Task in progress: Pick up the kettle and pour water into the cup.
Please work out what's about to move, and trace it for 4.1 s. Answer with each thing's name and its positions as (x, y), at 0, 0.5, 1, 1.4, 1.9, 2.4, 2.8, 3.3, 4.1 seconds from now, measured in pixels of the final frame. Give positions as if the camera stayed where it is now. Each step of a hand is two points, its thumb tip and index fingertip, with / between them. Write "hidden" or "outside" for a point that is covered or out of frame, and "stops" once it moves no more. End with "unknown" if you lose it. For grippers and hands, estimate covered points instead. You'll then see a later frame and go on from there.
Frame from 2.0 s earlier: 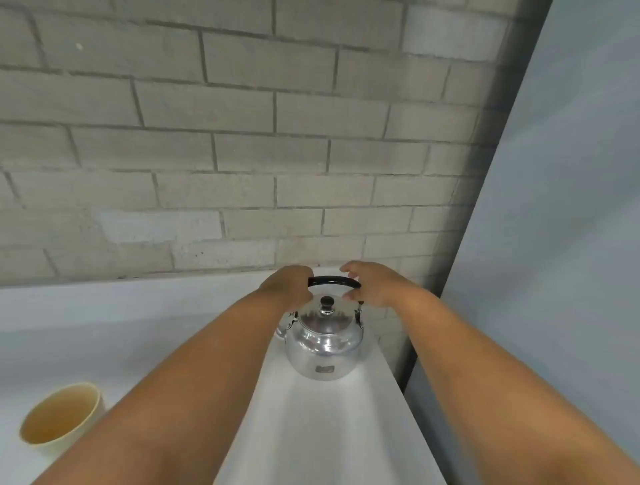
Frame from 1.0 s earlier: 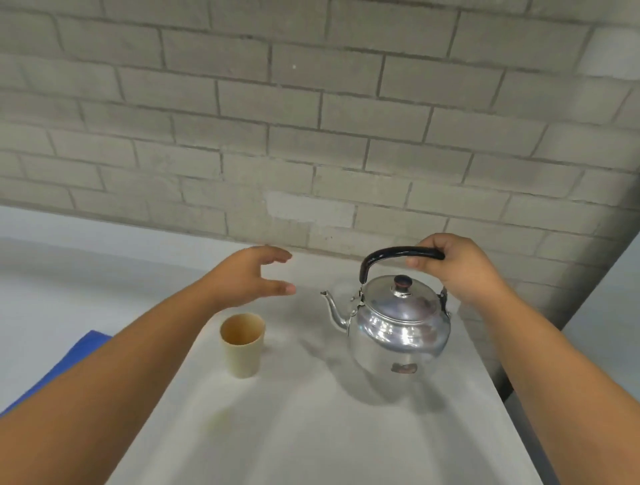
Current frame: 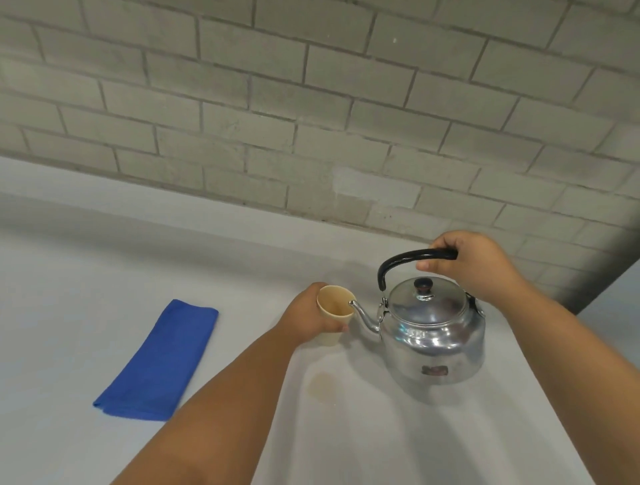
silver kettle with black handle: (431, 332) (431, 324) (426, 316) (432, 315) (440, 316) (443, 316) (447, 316) (448, 313) (452, 314)
right hand: (412, 268)/(428, 263) (399, 262)/(419, 257) (393, 257)/(414, 252) (396, 256)/(415, 250) (399, 255)/(416, 248) (398, 255)/(413, 246) stops

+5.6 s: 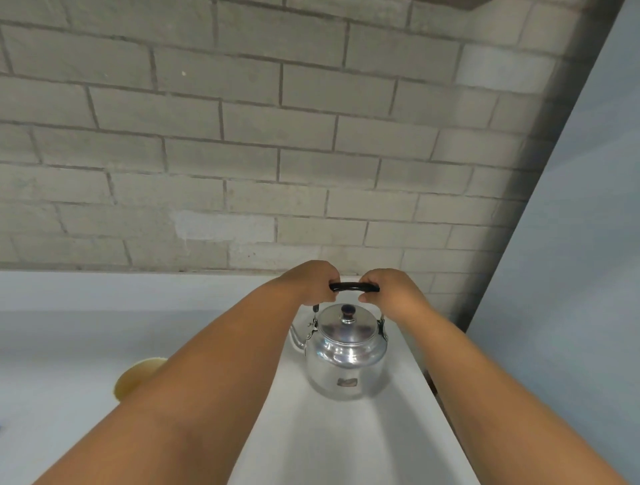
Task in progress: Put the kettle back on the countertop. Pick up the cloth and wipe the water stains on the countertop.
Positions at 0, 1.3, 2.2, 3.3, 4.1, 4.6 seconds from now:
silver kettle with black handle: (346, 353) (333, 333) stops
left hand: (334, 293)/(334, 296) (248, 304)/(249, 288) outside outside outside outside
right hand: (359, 297)/(358, 288) (292, 274)/(280, 251) outside outside outside/(166, 469) outside/(126, 455)

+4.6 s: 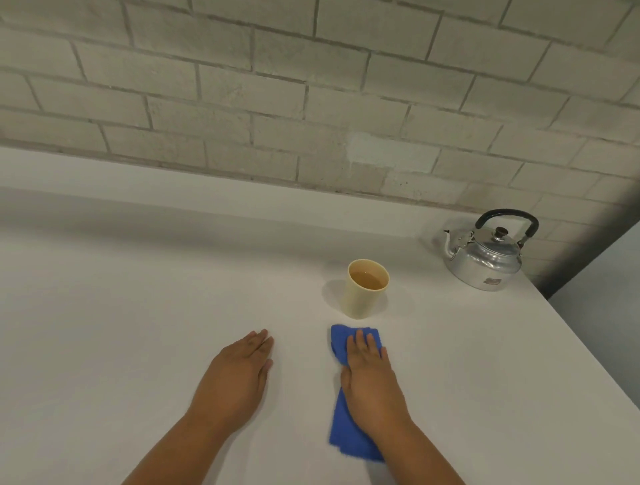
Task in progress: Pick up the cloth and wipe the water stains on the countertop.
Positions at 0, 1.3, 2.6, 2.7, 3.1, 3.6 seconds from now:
blue folded cloth: (354, 394) (349, 401) (337, 357) (299, 343) (185, 326) (171, 325)
left hand: (270, 350)/(268, 342) (248, 360)/(250, 342) (322, 437)/(338, 415) (281, 424)/(299, 402) (151, 401)/(167, 380) (183, 372)/(180, 322)
right hand: (351, 358)/(355, 326) (339, 374)/(334, 339) (333, 316)/(324, 314) (299, 301)/(292, 296) (204, 287)/(205, 282) (190, 286)/(200, 262)

